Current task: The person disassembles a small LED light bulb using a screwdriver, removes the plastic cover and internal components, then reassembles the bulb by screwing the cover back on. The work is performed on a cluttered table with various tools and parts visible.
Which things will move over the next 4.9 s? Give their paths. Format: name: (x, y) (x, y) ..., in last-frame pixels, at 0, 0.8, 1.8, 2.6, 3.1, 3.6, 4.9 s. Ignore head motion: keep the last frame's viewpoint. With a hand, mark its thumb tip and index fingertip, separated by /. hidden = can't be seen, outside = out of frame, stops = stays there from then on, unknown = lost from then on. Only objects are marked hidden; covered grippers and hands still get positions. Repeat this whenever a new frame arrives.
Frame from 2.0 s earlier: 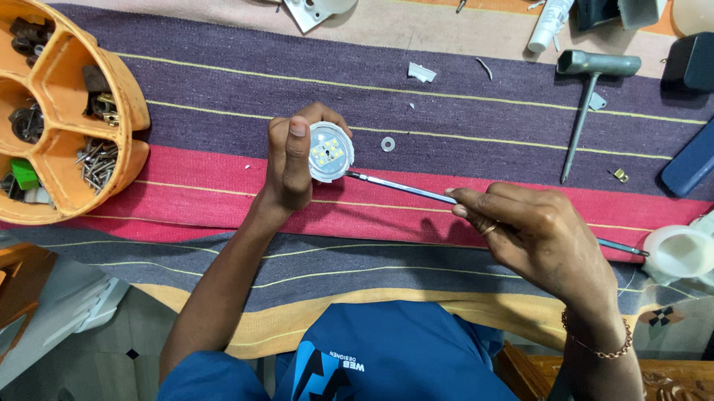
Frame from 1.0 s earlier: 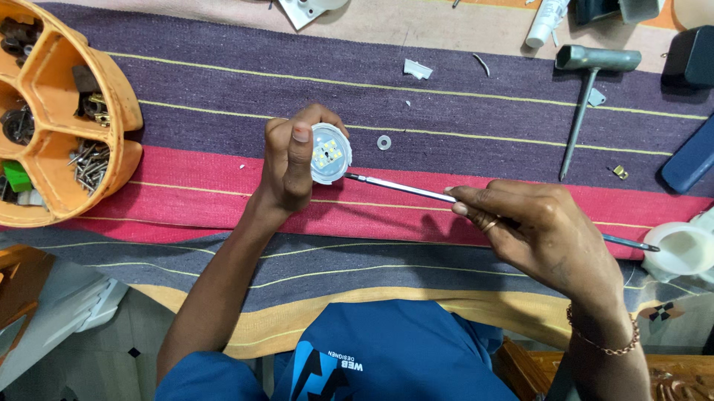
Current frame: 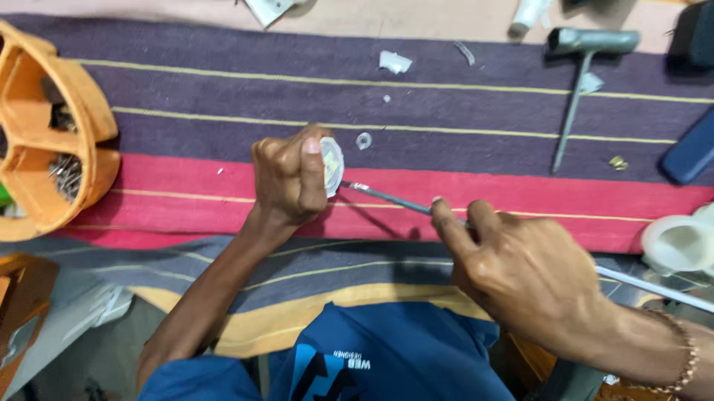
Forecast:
white LED bulb body: (330, 167) (312, 157) (276, 157) (313, 174) (314, 170) (315, 174) (311, 141)
long metal screwdriver shaft: (524, 245) (415, 212) (378, 215) (409, 211) (410, 207) (404, 206) (508, 193)
left hand: (311, 141)/(327, 154) (288, 130)/(319, 143) (286, 154)/(302, 141) (341, 183)/(336, 143) (344, 183)/(321, 76) (343, 183)/(330, 84) (314, 171)/(298, 124)
right hand: (470, 261)/(441, 202) (428, 218)/(418, 224) (383, 234)/(381, 216) (415, 228)/(412, 210) (425, 237)/(416, 211) (414, 217)/(406, 230) (504, 219)/(510, 175)

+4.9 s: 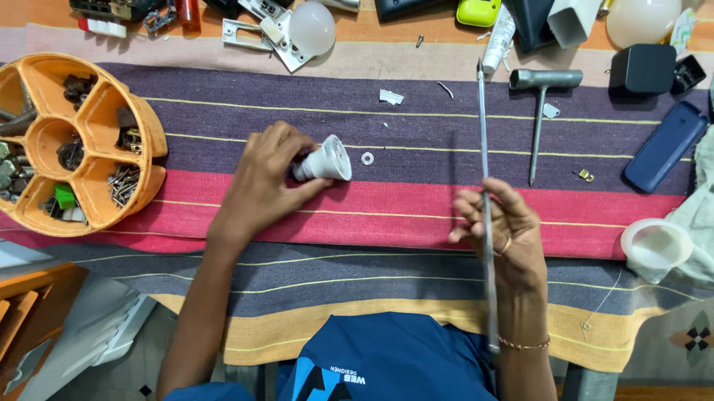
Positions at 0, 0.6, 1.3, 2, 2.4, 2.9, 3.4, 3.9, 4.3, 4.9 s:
white LED bulb body: (325, 162) (358, 132) (371, 147) (368, 147) (364, 149) (363, 149) (349, 160) (360, 155) (357, 152) (350, 158)
long metal screwdriver shaft: (486, 200) (608, 164) (525, 190) (494, 196) (457, 176) (457, 161) (480, 164) (504, 187) (428, 153) (471, 164)
left hand: (326, 187)/(315, 148) (365, 160)/(343, 96) (370, 161)/(374, 121) (365, 174)/(364, 126) (370, 171)/(360, 132) (371, 164)/(359, 130) (347, 120)/(334, 133) (353, 98)/(339, 136) (347, 99)/(334, 132) (345, 100)/(334, 133)
right hand: (485, 223)/(486, 186) (639, 183)/(642, 128) outside/(660, 242) (711, 311)/(624, 280) (636, 267)/(557, 235) (647, 243)/(560, 202) (686, 235)/(583, 200) (695, 265)/(623, 215) (617, 235)/(533, 189) (615, 209)/(535, 171)

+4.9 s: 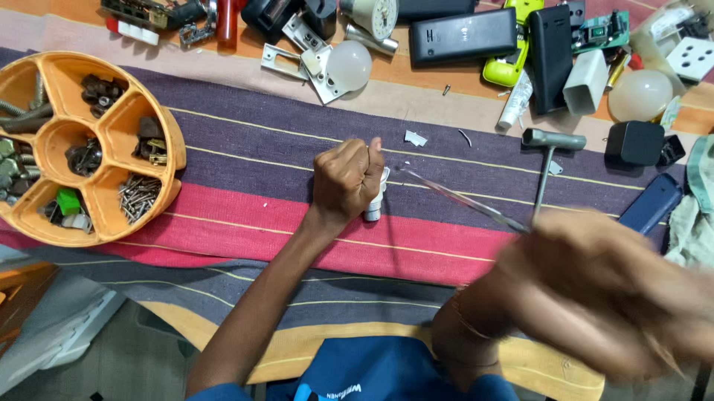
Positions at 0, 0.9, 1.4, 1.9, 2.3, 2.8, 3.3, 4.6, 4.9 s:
white LED bulb body: (377, 194) (378, 189) (377, 192) (373, 193) (369, 196) (394, 190) (412, 179) (411, 184) (403, 177)
long metal screwdriver shaft: (508, 222) (512, 229) (516, 222) (501, 224) (549, 250) (558, 268) (584, 224) (543, 124) (673, 242)
left hand: (379, 139)/(364, 169) (378, 140)/(362, 166) (377, 141)/(360, 166) (374, 146)/(355, 167) (371, 165)/(370, 163) (399, 220)/(398, 165) (422, 211)/(419, 155) (419, 211)/(421, 161) (402, 212)/(414, 162)
right hand: (638, 281)/(572, 240) (706, 337)/(623, 298) (685, 288)/(659, 272) (657, 248)/(580, 218) (708, 306)/(627, 267) outside/(657, 319) outside/(658, 269) outside (667, 184)/(635, 179)

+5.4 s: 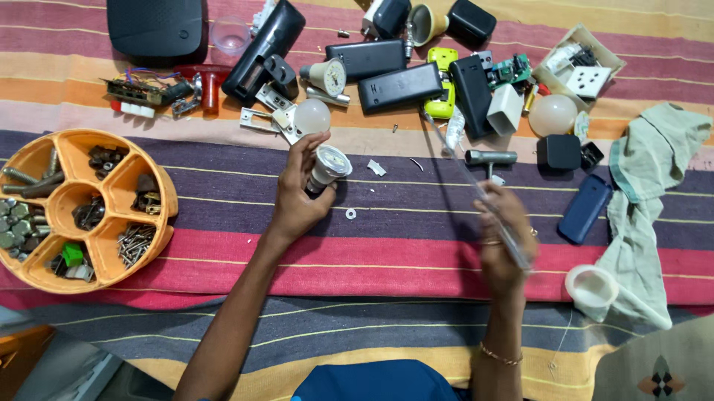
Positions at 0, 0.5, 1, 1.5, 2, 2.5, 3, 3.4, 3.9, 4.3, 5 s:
white LED bulb body: (328, 167) (333, 162) (334, 164) (338, 165) (344, 165) (352, 171) (353, 172) (358, 174) (358, 174) (353, 176) (359, 179)
long metal screwdriver shaft: (477, 192) (399, 185) (404, 160) (391, 155) stops
small metal washer: (350, 213) (350, 213) (350, 213) (350, 213) (355, 201) (360, 190) (365, 180) hidden hidden hidden (370, 183)
left hand: (335, 183)/(321, 134) (343, 182)/(328, 134) (349, 180)/(322, 136) (349, 179)/(333, 146) (348, 184)/(345, 140) (353, 188)/(358, 151) (351, 187)/(358, 152) (351, 191)/(360, 160) (351, 188)/(362, 159) (351, 192)/(355, 154) (358, 197)/(365, 158)
right hand: (485, 211)/(485, 197) (396, 240)/(414, 217) (425, 208)/(433, 193) (358, 214)/(353, 194) (371, 232)/(354, 214) (365, 228)/(362, 217) (380, 184)/(379, 175) (377, 185)/(377, 180) (381, 184)/(379, 186) (392, 177)/(386, 186) (397, 190)/(394, 183)

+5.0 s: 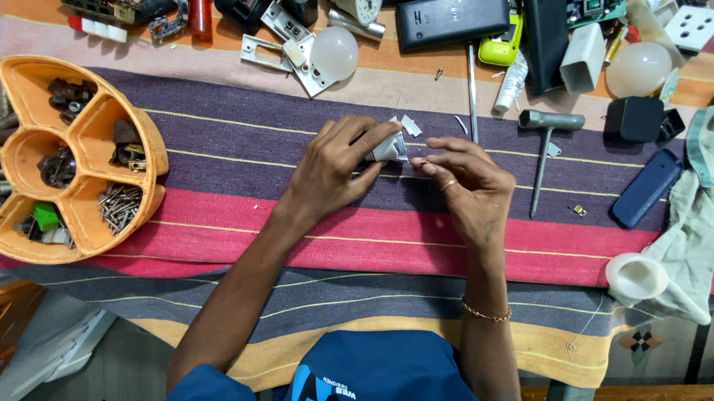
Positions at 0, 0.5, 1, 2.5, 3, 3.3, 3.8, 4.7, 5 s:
white LED bulb body: (387, 146) (388, 148) (389, 136) hidden (387, 135) (388, 132) (391, 129) (373, 131) (375, 133)
long metal screwdriver shaft: (474, 131) (474, 131) (474, 131) (474, 131) (474, 131) (474, 131) (474, 131) (463, 143) (413, 150)
left hand: (382, 165)/(398, 122) (388, 165)/(401, 121) (391, 162)/(410, 120) (385, 163)/(395, 102) (382, 158)/(391, 98) (381, 157)/(391, 99) (383, 156)/(390, 98) (375, 151)/(363, 98) (376, 152)/(363, 99)
right hand: (433, 164)/(429, 155) (413, 155)/(410, 143) (414, 162)/(412, 147) (410, 150)/(409, 123) (418, 149)/(426, 138) (415, 149)/(424, 136) (418, 152)/(420, 132) (471, 236)/(466, 223) (418, 226)/(410, 219)

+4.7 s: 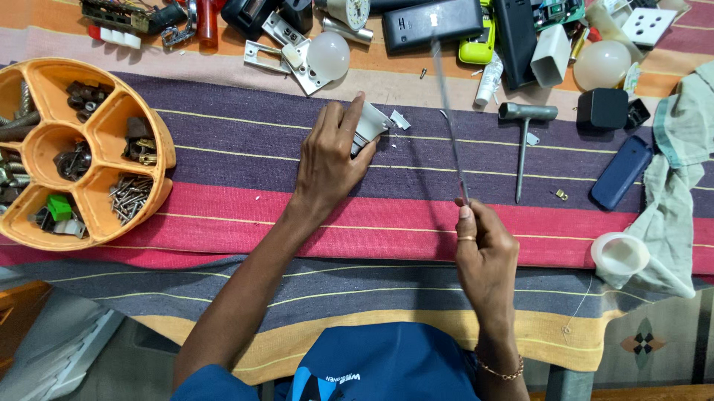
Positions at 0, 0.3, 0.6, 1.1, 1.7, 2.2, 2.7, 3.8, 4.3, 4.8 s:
white LED bulb body: (369, 126) (371, 126) (366, 127) (366, 127) (364, 126) (360, 126) (366, 132) (363, 173) (396, 175) (378, 191)
long metal screwdriver shaft: (450, 123) (407, 131) (482, 124) (474, 116) (411, 124) (419, 116) (440, 115) (438, 138) stops
left hand: (372, 145)/(359, 94) (373, 145)/(360, 95) (371, 144)/(353, 97) (368, 142)/(349, 96) (366, 143)/(345, 97) (364, 141)/(340, 99) (376, 143)/(352, 106) (384, 176)/(373, 167) (392, 193)/(382, 116) (390, 194)/(383, 120)
right hand: (465, 213)/(459, 204) (415, 208)/(408, 205) (455, 214)/(446, 204) (447, 219)/(442, 208) (397, 213)/(395, 210) (393, 200)/(394, 202) (447, 176)/(459, 172) (403, 165)/(384, 150) (433, 165)/(418, 147) (413, 161)/(394, 165)

